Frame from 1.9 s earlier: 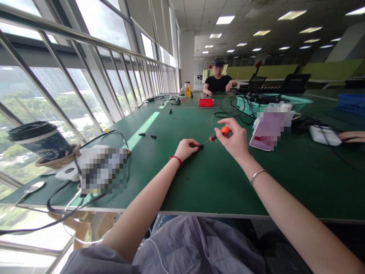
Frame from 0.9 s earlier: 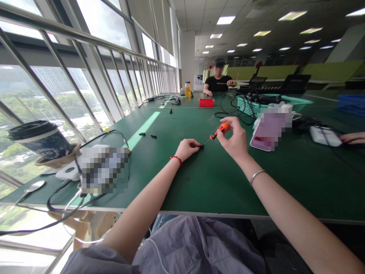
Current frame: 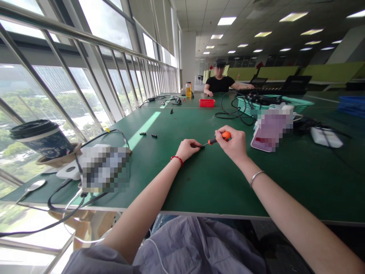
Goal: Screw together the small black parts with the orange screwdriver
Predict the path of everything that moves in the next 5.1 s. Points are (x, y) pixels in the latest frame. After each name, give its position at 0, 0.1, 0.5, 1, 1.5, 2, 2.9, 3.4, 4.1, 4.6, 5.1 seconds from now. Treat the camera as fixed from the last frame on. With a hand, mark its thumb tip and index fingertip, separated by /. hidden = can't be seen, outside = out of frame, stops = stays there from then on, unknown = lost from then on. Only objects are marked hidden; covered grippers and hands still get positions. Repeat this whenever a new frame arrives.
right hand: (216, 132)/(217, 139) (216, 133)/(217, 139) (216, 133)/(217, 139) (214, 134)/(216, 129) (213, 136)/(216, 126) (212, 136)/(215, 129) (213, 135)/(213, 130) (214, 133)/(215, 126) (216, 132)/(216, 130) (215, 133)/(216, 129) (215, 132)/(217, 126)

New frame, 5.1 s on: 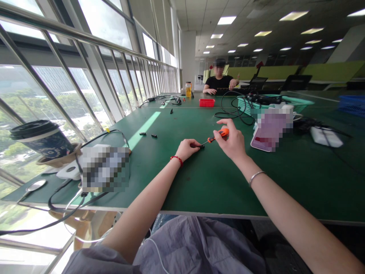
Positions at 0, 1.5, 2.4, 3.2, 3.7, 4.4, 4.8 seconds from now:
right hand: (215, 132)/(217, 126) (213, 133)/(216, 125) (212, 136)/(214, 127) (213, 133)/(216, 124) (210, 135)/(212, 130) (209, 136)/(211, 131) (206, 135)/(210, 130)

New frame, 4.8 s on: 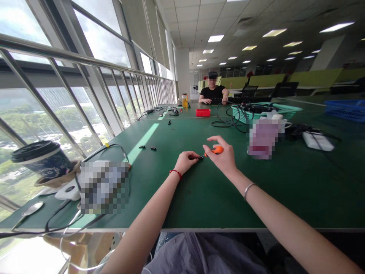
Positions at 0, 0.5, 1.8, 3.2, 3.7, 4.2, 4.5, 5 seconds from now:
right hand: (204, 148)/(208, 142) (207, 148)/(208, 141) (206, 148)/(208, 144) (206, 148)/(208, 145) (211, 146)/(215, 152) (214, 146)/(217, 151) (213, 147)/(216, 145) (213, 144)/(214, 143)

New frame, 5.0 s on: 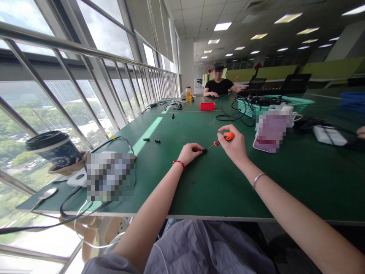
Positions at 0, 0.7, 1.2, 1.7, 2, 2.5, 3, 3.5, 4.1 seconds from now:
right hand: (218, 135)/(219, 134) (217, 136)/(222, 125) (216, 136)/(223, 125) (215, 136)/(222, 123) (216, 136)/(218, 129) (217, 136)/(220, 126) (217, 135)/(219, 129) (216, 138)/(215, 135) (216, 137)/(214, 138)

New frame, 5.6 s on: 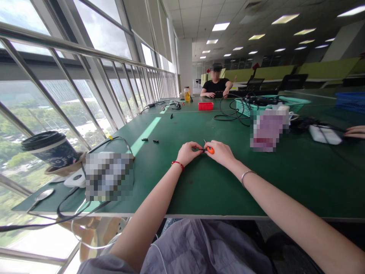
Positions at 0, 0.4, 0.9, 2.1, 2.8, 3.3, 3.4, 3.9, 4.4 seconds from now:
orange screwdriver: (209, 148) (210, 148) (212, 146) (222, 140) (219, 143) (218, 144) (218, 144) (218, 145) (219, 140)
small black part: (204, 150) (204, 150) (204, 149) (203, 152) (159, 145) (159, 146) (160, 146) (159, 145) (175, 145)
left hand: (202, 151)/(202, 150) (201, 151)/(202, 150) (201, 150)/(201, 149) (202, 155)/(203, 155) (159, 146)/(157, 146) (159, 147)/(158, 146) (159, 147)/(158, 147) (158, 147)/(157, 147) (172, 147)/(176, 146)
right hand: (207, 152)/(205, 151) (207, 152)/(206, 151) (207, 151)/(205, 148) (217, 143)/(216, 143) (215, 147)/(213, 146) (214, 148)/(212, 147) (214, 148)/(212, 147) (214, 149)/(212, 148) (215, 143)/(213, 142)

